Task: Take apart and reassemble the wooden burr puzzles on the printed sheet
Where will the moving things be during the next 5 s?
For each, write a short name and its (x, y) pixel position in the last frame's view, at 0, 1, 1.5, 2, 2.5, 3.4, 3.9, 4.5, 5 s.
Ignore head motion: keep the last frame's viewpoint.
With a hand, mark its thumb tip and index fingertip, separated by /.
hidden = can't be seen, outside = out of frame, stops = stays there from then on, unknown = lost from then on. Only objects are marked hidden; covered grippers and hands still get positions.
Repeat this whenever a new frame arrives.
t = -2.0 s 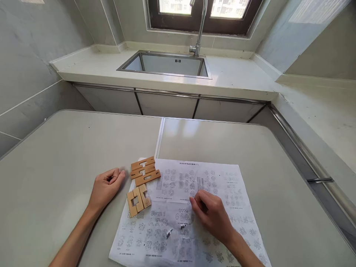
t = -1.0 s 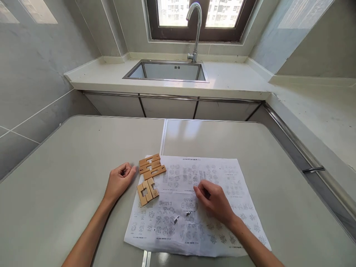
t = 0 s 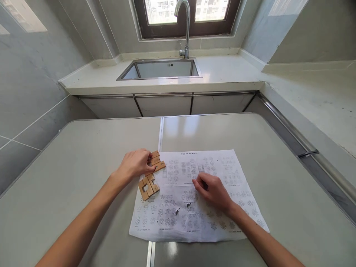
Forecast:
flat wooden slat with notched slot: (154, 155) (182, 163) (191, 176) (188, 176) stops
flat wooden slat with notched slot: (154, 161) (182, 171) (193, 183) (190, 185) (191, 185) (197, 190) (198, 189) (193, 188) (192, 188)
flat wooden slat with closed slot: (157, 168) (184, 180) (195, 194) (194, 194) (200, 201) (221, 193) (217, 187) (210, 186) (209, 185)
left hand: (154, 167)/(147, 165) (182, 179)/(176, 174) (194, 185)/(189, 178) (183, 187)/(181, 187) (184, 187)/(179, 188) (195, 194)/(191, 201) (194, 189)/(189, 204) (191, 189)/(189, 202) (190, 188)/(186, 202)
right hand: (195, 180)/(205, 189) (198, 176)/(207, 187) (201, 174)/(209, 184) (202, 191)/(202, 188) (207, 205)/(206, 201) (221, 197)/(224, 206) (216, 191)/(215, 195) (211, 194)/(206, 180) (210, 196)/(207, 179)

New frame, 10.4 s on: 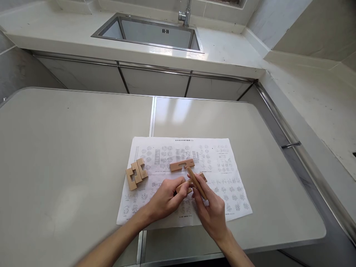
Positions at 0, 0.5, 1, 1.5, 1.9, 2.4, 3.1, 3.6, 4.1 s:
flat wooden slat with notched slot: (182, 165) (182, 165) (182, 165) (182, 165) (182, 165) (182, 165) hidden hidden (204, 157)
flat wooden slat with notched slot: (191, 184) (191, 184) (192, 185) (192, 184) (192, 184) (191, 184) (179, 172) (179, 171) (178, 166)
flat wooden slat with closed slot: (197, 183) (196, 184) (196, 185) (194, 186) (194, 186) (193, 186) (180, 168) (180, 167) (178, 163)
left hand: (189, 184)/(181, 196) (190, 185)/(184, 198) (190, 185)/(183, 198) (191, 184)/(186, 197) (191, 184)/(186, 197) (191, 185)/(187, 197) (178, 169)/(178, 182) (178, 169)/(180, 181) (178, 168)/(182, 177)
right hand: (197, 191)/(196, 175) (197, 191)/(194, 176) (197, 191)/(194, 177) (195, 192)/(193, 178) (196, 192)/(192, 177) (195, 192)/(191, 177) (186, 172)/(181, 167) (182, 172)/(184, 174) (205, 149)/(208, 162)

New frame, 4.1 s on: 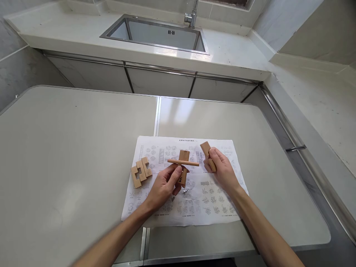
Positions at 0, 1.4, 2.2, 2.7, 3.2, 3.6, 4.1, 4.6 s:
flat wooden slat with notched slot: (209, 156) (208, 162) (193, 163) (192, 163) (182, 163) (182, 165) (184, 167) (211, 140)
flat wooden slat with notched slot: (183, 165) (180, 164) (180, 163) (181, 163) (185, 169) (187, 170) (189, 170) (213, 144)
flat wooden slat with closed slot: (183, 162) (181, 161) (179, 160) (180, 160) (189, 165) (190, 167) (192, 169) (212, 147)
left hand: (183, 167)/(186, 176) (180, 163)/(178, 178) (180, 163)/(180, 175) (180, 164)/(181, 175) (184, 170)/(186, 181) (186, 177)/(186, 189) (186, 178)/(188, 193) (180, 169)/(185, 181)
right hand: (210, 149)/(212, 162) (212, 152)/(207, 157) (199, 163)/(193, 161) (197, 164)/(191, 163) (195, 165)/(190, 165) (194, 167)/(188, 169) (195, 171)/(189, 175) (212, 151)/(210, 154)

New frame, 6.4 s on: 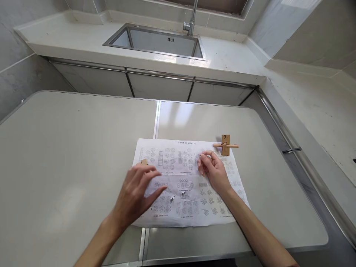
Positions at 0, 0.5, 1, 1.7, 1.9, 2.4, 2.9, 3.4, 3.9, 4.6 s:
pale notched wooden block: (136, 178) (136, 177) (145, 175) (175, 170) (174, 169) (176, 166) (178, 169) stops
pale notched wooden block: (141, 172) (142, 173) (152, 172) (182, 168) (181, 169) (181, 169) hidden hidden hidden hidden
pale notched wooden block: (145, 162) (147, 169) (156, 169) (185, 168) (185, 167) (189, 165) (184, 166) (180, 168) (181, 167) (179, 165)
left hand: (164, 185)/(161, 176) (151, 181)/(143, 159) (158, 178)/(155, 159) (185, 181)/(184, 156) (180, 182)/(176, 159) (181, 181)/(178, 156) (183, 181)/(179, 156) (184, 184)/(181, 159) stops
right hand: (202, 155)/(202, 158) (193, 161)/(192, 164) (191, 163)/(190, 165) (190, 165)/(189, 166) (185, 175)/(189, 170) (187, 177)/(189, 171) (190, 172)/(186, 164) (188, 173)/(185, 166) (190, 171)/(186, 166) (189, 170)/(189, 161)

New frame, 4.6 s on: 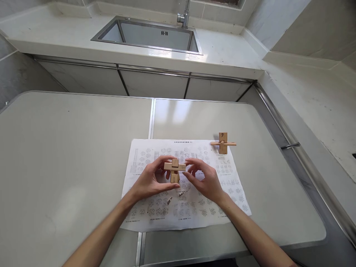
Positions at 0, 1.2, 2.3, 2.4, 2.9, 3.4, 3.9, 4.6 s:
pale notched wooden block: (175, 171) (169, 163) (174, 171) (175, 172) (176, 173) (177, 175) stops
pale notched wooden block: hidden (182, 169) (182, 173) (182, 173) (183, 173) (182, 174) stops
pale notched wooden block: (175, 167) (169, 159) (174, 166) (174, 166) (175, 167) (176, 169) (178, 171) (176, 172)
left hand: (180, 187)/(176, 161) (176, 176)/(169, 153) (179, 182)/(174, 160) (179, 183)/(175, 161) (180, 184)/(176, 162) (181, 186)/(179, 164) stops
right hand: (185, 172)/(185, 163) (186, 176)/(184, 166) (184, 174)/(176, 164) (184, 174)/(177, 163) (185, 174)/(177, 163) (184, 177)/(178, 165) (183, 181)/(180, 166) (186, 171)/(184, 177)

